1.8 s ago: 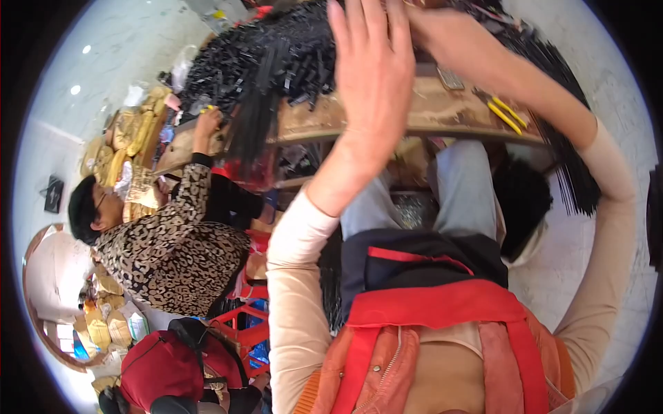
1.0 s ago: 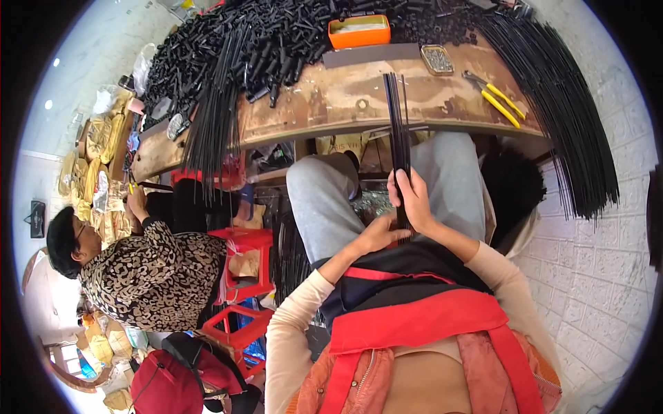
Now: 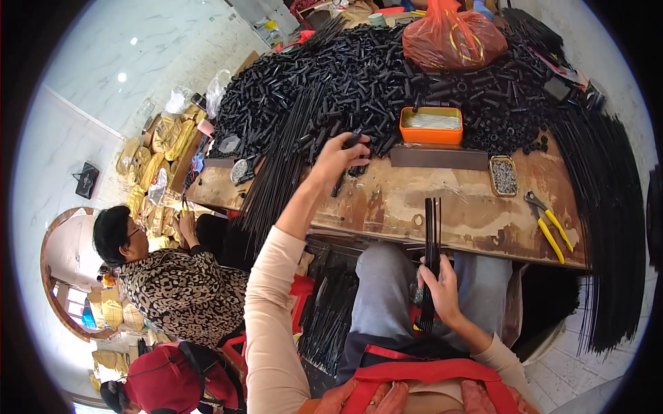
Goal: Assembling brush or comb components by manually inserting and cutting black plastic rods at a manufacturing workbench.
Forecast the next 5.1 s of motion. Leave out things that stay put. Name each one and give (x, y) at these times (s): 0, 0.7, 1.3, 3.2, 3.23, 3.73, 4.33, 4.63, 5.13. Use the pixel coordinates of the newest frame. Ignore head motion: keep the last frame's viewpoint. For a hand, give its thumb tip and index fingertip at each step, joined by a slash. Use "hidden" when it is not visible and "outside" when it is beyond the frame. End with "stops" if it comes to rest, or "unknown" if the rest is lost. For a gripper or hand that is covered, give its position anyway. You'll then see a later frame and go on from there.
bundle of thin black rods: (431, 264) (431, 272) (416, 334) (417, 332) (417, 332) (418, 335) stops
long black plastic flanged sleeve: (352, 141) (400, 171) (328, 255) (363, 282) (363, 282) (363, 284) (363, 288) stops
left hand: (362, 143)/(364, 135) (415, 171)/(409, 172) (354, 252)/(364, 254) (386, 278)/(390, 257) (386, 278)/(389, 256) (387, 280)/(393, 271) (387, 285)/(391, 267) (387, 287)/(393, 278) (390, 290)/(396, 279)
right hand: (423, 269)/(424, 262) (431, 273)/(422, 269) (409, 319)/(406, 313) (410, 313)/(409, 310) (410, 314)/(410, 310) (412, 316)/(410, 312) stops

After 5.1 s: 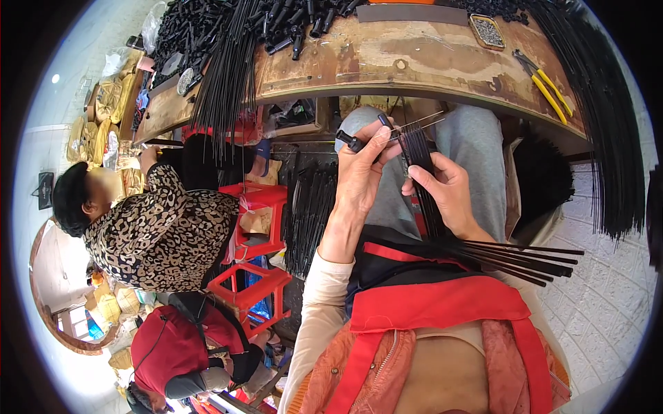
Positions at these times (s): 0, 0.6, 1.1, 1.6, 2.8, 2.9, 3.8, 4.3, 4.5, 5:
long black plastic flanged sleeve: (350, 141) (357, 146) (359, 148) (365, 151) (395, 102) (391, 93) (393, 104) (389, 109) (380, 114) (385, 115)
short black plastic hub: (386, 124) (390, 125) (393, 125) (393, 127) (402, 128) (400, 126) hidden hidden hidden hidden
left hand: (383, 133)/(386, 123) (392, 142)/(390, 125) (391, 142)/(392, 125) (390, 145)/(395, 129) (401, 116)/(397, 97) (400, 111)/(395, 94) (394, 112)/(391, 99) (394, 120)/(385, 104) (385, 121)/(376, 108) (396, 147)/(364, 105)
right hand: (413, 169)/(410, 165) (416, 158)/(412, 154) (416, 162)/(410, 158) (417, 163)/(409, 162) (420, 163)/(406, 151) (422, 162)/(408, 150) (418, 162)/(405, 145) (416, 161)/(402, 144) stops

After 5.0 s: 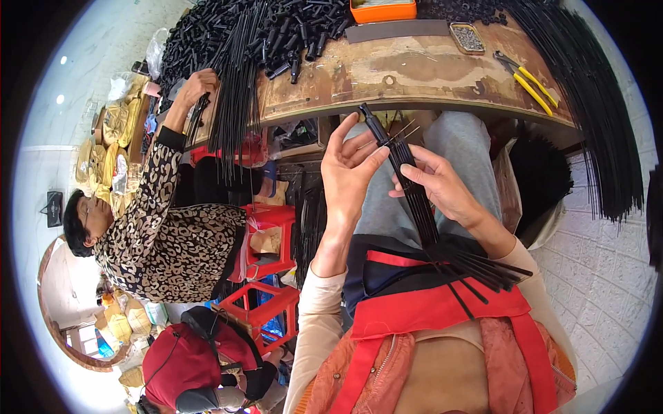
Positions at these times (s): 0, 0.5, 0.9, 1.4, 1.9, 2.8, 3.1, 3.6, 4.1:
bundle of thin black rods: (415, 196) (414, 193) (411, 194) (391, 184) (382, 170) (380, 158) (379, 140) (387, 130) (388, 130)
long black plastic flanged sleeve: (374, 124) (372, 122) (373, 124) (355, 124) (349, 118) (362, 94) (363, 83) (371, 69) (370, 71)
left hand: (386, 152)/(355, 117) (381, 150)/(360, 116) (383, 160)/(379, 133) (370, 161)/(365, 134) (364, 153)/(365, 126) (370, 130)/(367, 118) (381, 118)/(372, 109) (381, 105)/(374, 96) (389, 104)/(382, 97)
right hand: (404, 166)/(390, 153) (405, 166)/(392, 159) (404, 169)/(388, 155) (394, 172)/(389, 160) (385, 162)/(379, 158) (387, 147)/(382, 141) (389, 131)/(387, 125) (398, 116)/(395, 109) (399, 120)/(397, 115)

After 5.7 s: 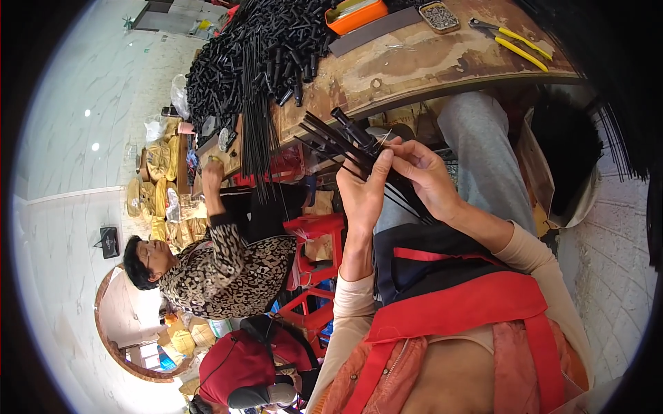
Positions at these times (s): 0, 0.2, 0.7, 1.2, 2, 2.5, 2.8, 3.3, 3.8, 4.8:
bundle of thin black rods: (378, 173) (379, 181) (380, 178) (376, 160) (393, 128) (396, 143) (403, 144) (397, 168) (398, 172) (396, 166)
yellow-handled cutting pliers: (510, 41) (510, 41) (510, 41) (510, 41) (515, 36) (467, 143) (464, 133) (472, 171) (478, 199) (473, 182)
long black plastic flanged sleeve: (353, 129) (353, 140) (353, 141) (353, 129) (394, 104) (391, 115) (403, 116) (405, 141) (404, 149) (401, 138)
left hand: (388, 151)/(388, 142) (389, 161)/(391, 156) (388, 162)/(392, 158) (388, 144)/(394, 141) (415, 129)/(420, 117) (425, 136)/(424, 123) (430, 145)/(434, 121) (433, 179)/(440, 144) (429, 185)/(444, 150) (420, 168)/(427, 170)
right hand: (397, 159)/(391, 156) (396, 169)/(377, 165) (394, 168)/(374, 159) (391, 155)/(374, 143) (503, 44)/(498, 51) (490, 154)/(455, 120) (490, 141)/(449, 111) (490, 177)/(458, 148) (490, 225)/(489, 207) (466, 165)/(492, 191)

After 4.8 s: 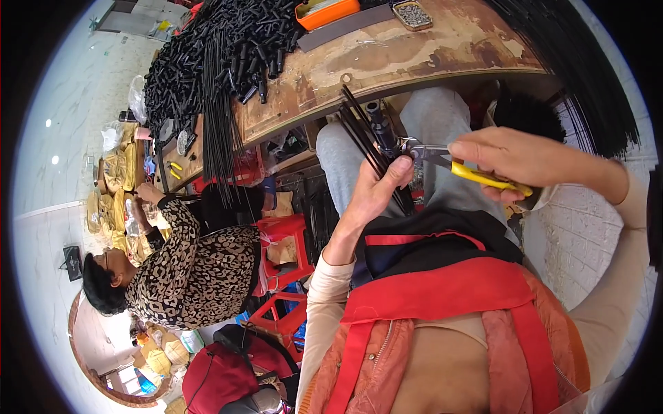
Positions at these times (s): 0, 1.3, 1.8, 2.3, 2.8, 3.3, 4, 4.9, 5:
bundle of thin black rods: (377, 157) (368, 161) (375, 180) (371, 171) (368, 171) (366, 179) (352, 168) (348, 158) (359, 145)
yellow-handled cutting pliers: (463, 166) (444, 136) (453, 171) (449, 170) (447, 169) (443, 179) (413, 180) (432, 119) (422, 56)
long black plastic flanged sleeve: (382, 128) (369, 132) (378, 155) (376, 141) (374, 142) (369, 151) (358, 142) (346, 131) (355, 115)
left hand: (403, 158)/(408, 160) (396, 157)/(394, 166) (411, 187)/(406, 189) (403, 168)/(399, 134) (399, 170)/(407, 147) (394, 180)/(406, 163) (378, 171)/(386, 155) (370, 151)/(378, 132) (380, 135)/(385, 119)
right hand: (456, 149)/(479, 175) (457, 133)/(415, 107) (470, 180)/(453, 149) (461, 183)/(451, 149) (462, 185)/(457, 154) (447, 195)/(448, 175) (424, 184)/(420, 190) (430, 120)/(432, 108) (438, 58)/(429, 47)

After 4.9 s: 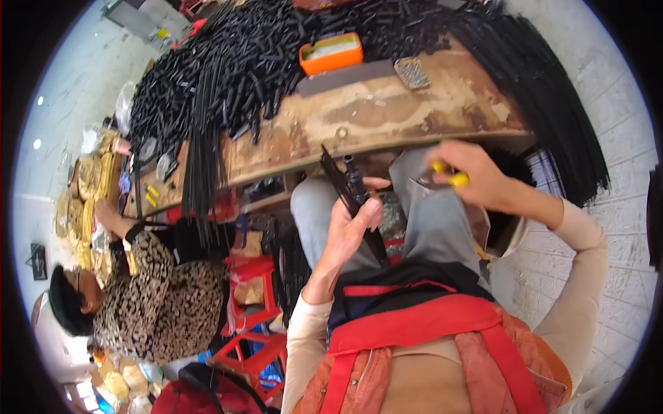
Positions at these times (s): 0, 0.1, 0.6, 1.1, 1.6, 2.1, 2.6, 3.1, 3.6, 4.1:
bundle of thin black rods: (353, 206) (363, 194) (369, 179) (372, 201) (352, 211) (360, 219) (362, 218) (352, 213) (363, 211) (356, 207)
yellow-handled cutting pliers: (443, 177) (434, 118) (418, 68) (427, 45) (415, 131) (429, 208) (428, 206) (414, 197) (432, 226) (427, 218)
long black plastic flanged sleeve: (355, 179) (363, 164) (377, 154) (379, 173) (352, 179) (370, 193) (373, 193) (360, 188) (376, 188) (364, 181)
left hand: (377, 201)/(384, 184) (386, 187)/(390, 172) (389, 171)/(397, 164) (395, 196)/(401, 185) (373, 200)/(381, 190) (359, 216)/(394, 194) (365, 215)/(396, 194) (348, 207)/(383, 176) (365, 208)/(398, 205) (355, 196)/(393, 191)
right hand: (435, 177)/(438, 166) (444, 119)/(438, 108) (429, 71)/(426, 66) (411, 48)/(413, 51) (397, 155)/(388, 154) (404, 217)/(402, 211) (403, 212)/(400, 208) (405, 208)/(414, 209) (432, 231)/(420, 220) (425, 223)/(429, 223)

